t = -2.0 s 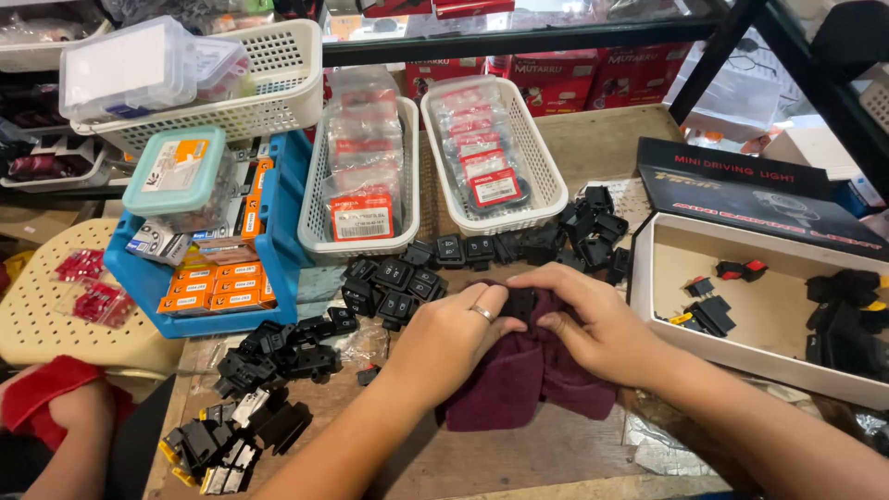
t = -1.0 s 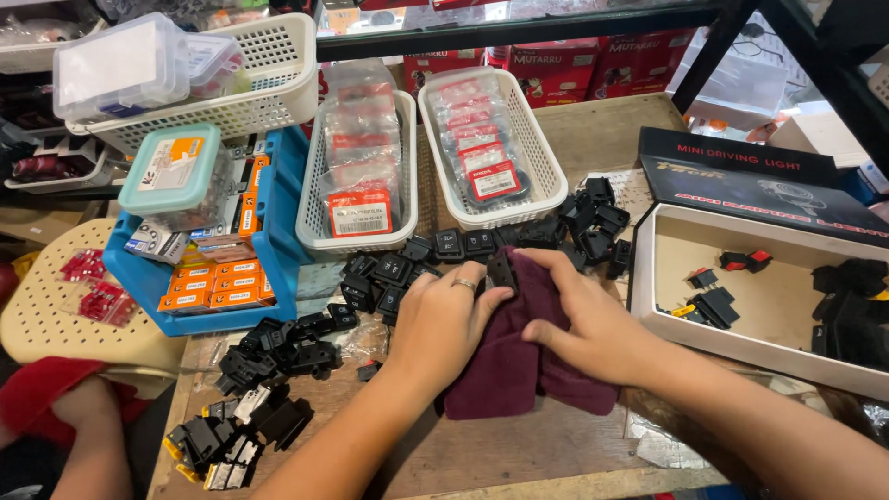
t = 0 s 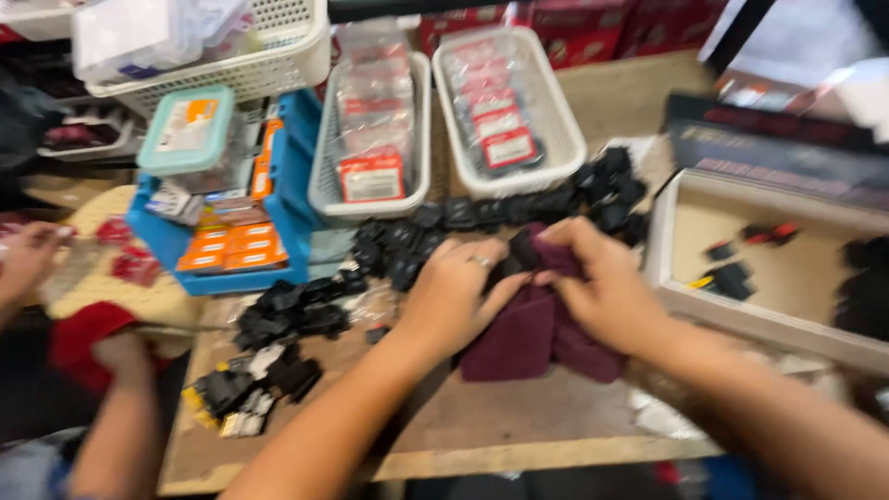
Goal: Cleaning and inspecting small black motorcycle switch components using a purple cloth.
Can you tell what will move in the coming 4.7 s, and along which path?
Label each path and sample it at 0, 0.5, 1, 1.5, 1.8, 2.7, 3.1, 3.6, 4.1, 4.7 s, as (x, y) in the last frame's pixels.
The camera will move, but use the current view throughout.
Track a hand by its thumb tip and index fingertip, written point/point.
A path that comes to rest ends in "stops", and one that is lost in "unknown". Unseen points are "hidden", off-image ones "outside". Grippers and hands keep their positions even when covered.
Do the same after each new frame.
purple cloth: (539, 325) (532, 333) (550, 333) (565, 354) (579, 358) (563, 350) (562, 353) (556, 364) stops
small black motorcycle switch: (521, 253) (521, 261) (538, 263) (534, 261) (532, 260) (533, 255) (531, 263) (532, 274) (531, 262) (528, 271)
left hand: (522, 280)/(506, 256) (514, 284)/(509, 257) (528, 285)/(513, 259) (523, 282)/(509, 255) (514, 273)/(508, 245) (513, 271)/(523, 232) (527, 289)/(530, 209) (547, 300)/(543, 242) (544, 286)/(540, 237) (543, 291)/(542, 246)
right hand: (535, 278)/(545, 246) (540, 287)/(517, 219) (566, 264)/(544, 233) (572, 268)/(531, 245) (555, 268)/(532, 252) (551, 252)/(520, 234) (548, 257)/(518, 246) (564, 256)/(527, 271) (548, 254)/(520, 234) (553, 251)/(522, 235)

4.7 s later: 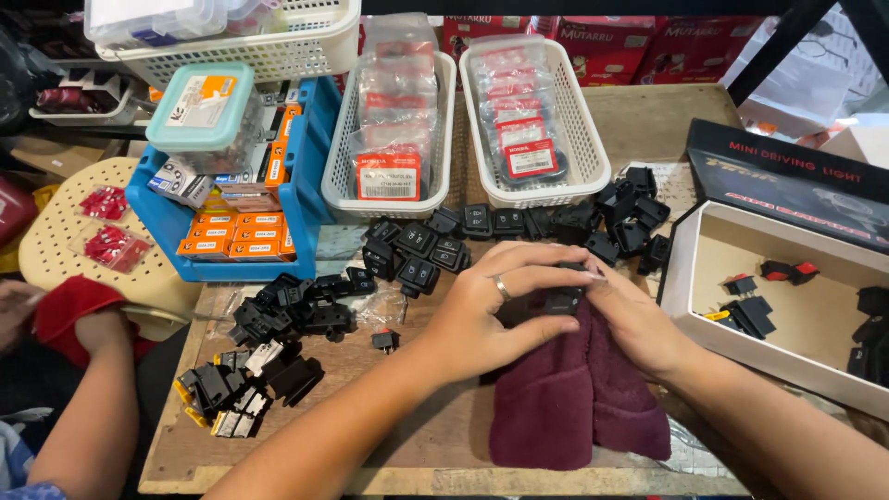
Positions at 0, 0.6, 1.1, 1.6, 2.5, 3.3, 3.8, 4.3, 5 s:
purple cloth: (576, 389) (584, 397) (573, 371) (575, 371) (576, 369) (576, 379) (573, 385) (581, 382) (581, 385)
small black motorcycle switch: (561, 296) (562, 309) (569, 271) (557, 275) (559, 265) (561, 283) (554, 289) (554, 288) (555, 279)
left hand: (583, 324)/(587, 275) (577, 306)/(580, 276) (544, 285)/(535, 252) (547, 292)/(534, 285) (547, 292)/(525, 284) (558, 309)/(521, 305) (554, 326)/(515, 310) (557, 317)/(521, 308) (555, 312)/(524, 299)
right hand: (586, 275)/(551, 253) (577, 284)/(543, 264) (575, 280)/(564, 256) (575, 284)/(565, 245) (576, 279)/(562, 257) (571, 298)/(570, 276) (559, 307)/(563, 283) (572, 310)/(575, 285) (572, 304)/(580, 284)

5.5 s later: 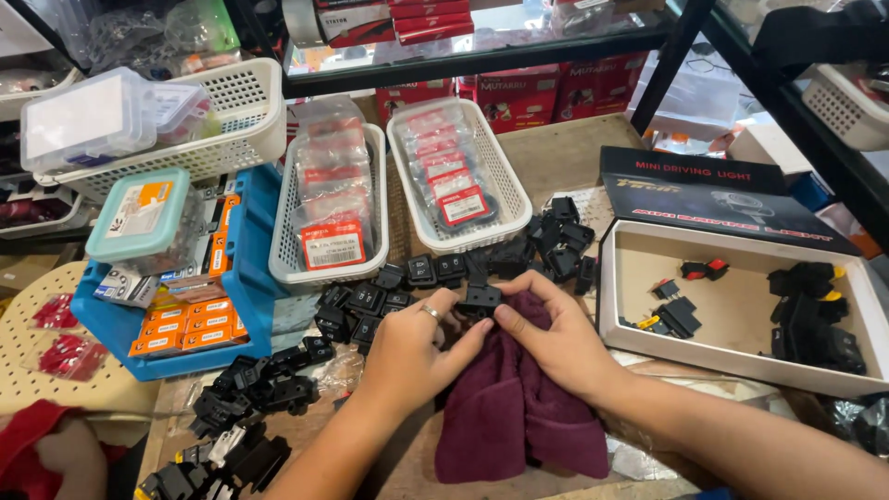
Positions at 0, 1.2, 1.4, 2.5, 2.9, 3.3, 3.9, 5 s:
purple cloth: (517, 400) (526, 392) (524, 392) (521, 395) (526, 380) (526, 384) (522, 390) (523, 392)
left hand: (481, 331)/(464, 312) (478, 328)/(477, 319) (482, 329)/(476, 323) (489, 331)/(467, 327) (486, 324)/(467, 319) (488, 323)/(469, 319) (481, 317)/(475, 324) (481, 323)/(477, 325)
right hand: (501, 315)/(498, 303) (509, 308)/(507, 297) (511, 306)/(506, 295) (503, 311)/(502, 301) (539, 275)/(526, 268) (517, 287)/(501, 267) (503, 322)/(498, 270) (508, 312)/(490, 272)

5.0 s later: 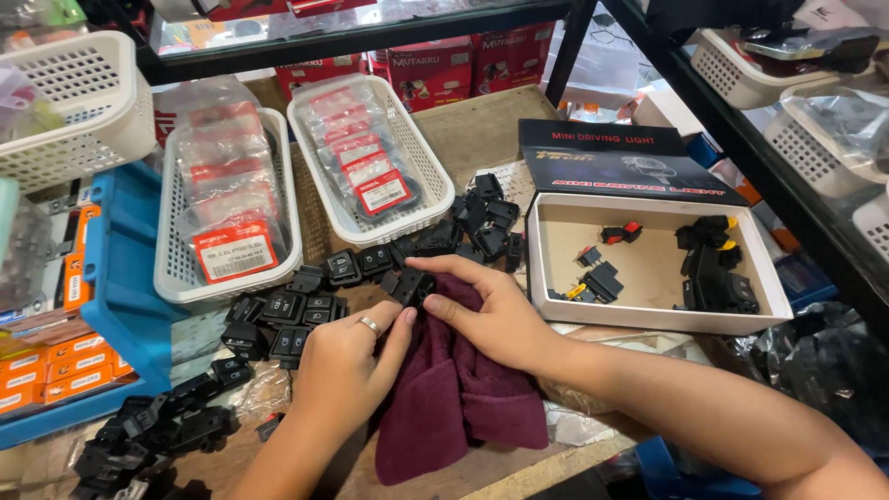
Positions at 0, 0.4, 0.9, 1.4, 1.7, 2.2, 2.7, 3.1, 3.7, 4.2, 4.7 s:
left hand: (405, 321)/(401, 324) (397, 316)/(393, 316) (400, 326)/(392, 338) (398, 328)/(395, 334) (391, 319)/(391, 330) (395, 312)/(388, 319) (411, 323)/(383, 306) (404, 320)/(382, 305) (405, 317)/(386, 296) (405, 324)/(384, 309) (395, 319)/(383, 321)
right hand: (432, 306)/(409, 264) (437, 295)/(432, 272) (428, 313)/(426, 301) (426, 318)/(427, 312) (434, 296)/(432, 299) (434, 277)/(399, 263) (428, 292)/(403, 258) (432, 297)/(404, 263) (430, 288)/(405, 256) (429, 292)/(406, 259) (416, 322)/(394, 272)

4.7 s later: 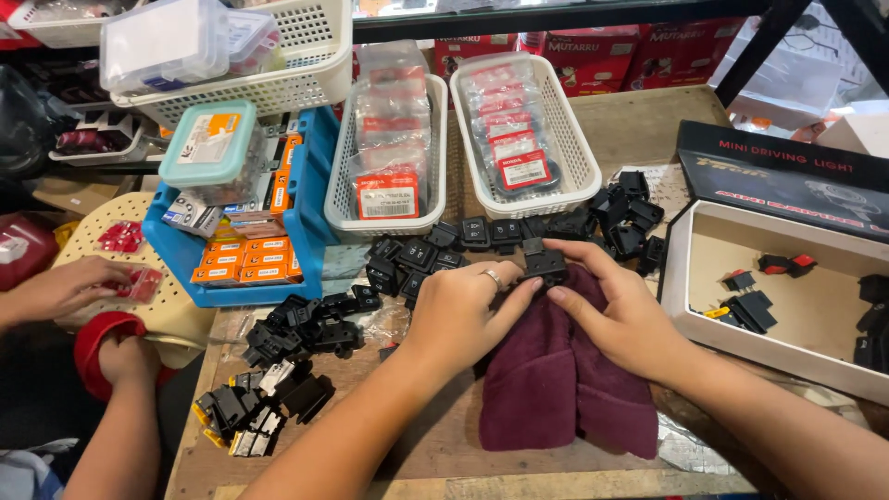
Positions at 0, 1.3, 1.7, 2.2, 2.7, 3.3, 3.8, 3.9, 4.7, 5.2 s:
small black motorcycle switch: (545, 264) (548, 271) (552, 278) (560, 283) (564, 276) (557, 275) (552, 270) (552, 269) (552, 262) (545, 261)
left hand: (531, 285)/(517, 286) (534, 292)/(515, 299) (536, 299)/(517, 306) (533, 304)/(533, 297) (537, 307)/(540, 290) (537, 306)/(527, 292) (530, 292)/(522, 286) (530, 294)/(523, 286) (538, 289)/(528, 301) (521, 276)/(518, 265)
right hand: (548, 294)/(537, 243) (549, 299)/(546, 256) (542, 314)/(553, 267) (557, 320)/(568, 278) (553, 313)/(569, 270) (552, 314)/(567, 270) (544, 301)/(555, 262) (546, 296)/(552, 260) (572, 267)/(545, 248) (544, 290)/(552, 262)

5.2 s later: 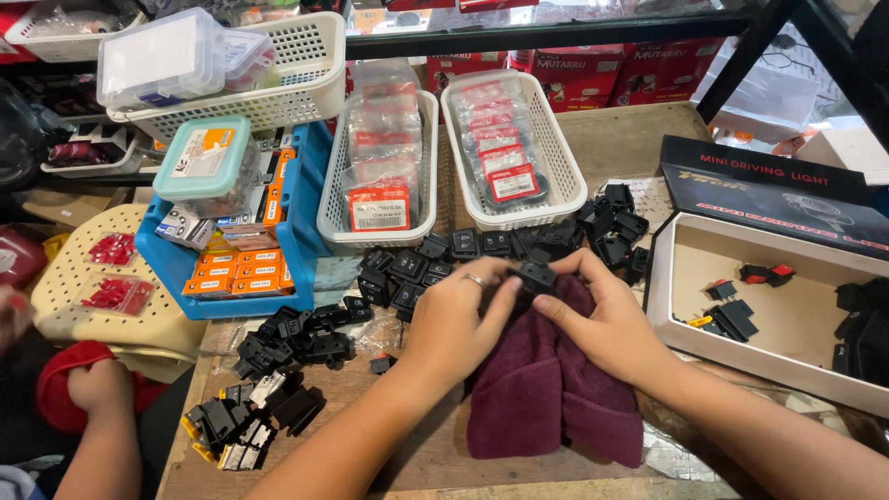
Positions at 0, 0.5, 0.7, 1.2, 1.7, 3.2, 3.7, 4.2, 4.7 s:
small black motorcycle switch: (536, 274) (528, 273) (528, 273) (528, 273) (528, 274) (540, 286) (535, 295) stops
left hand: (513, 287)/(510, 277) (521, 292)/(516, 253) (518, 286)/(515, 254) (516, 283)/(515, 257) (516, 284)/(515, 259) (528, 304)/(511, 285) (530, 318)/(507, 296) stops

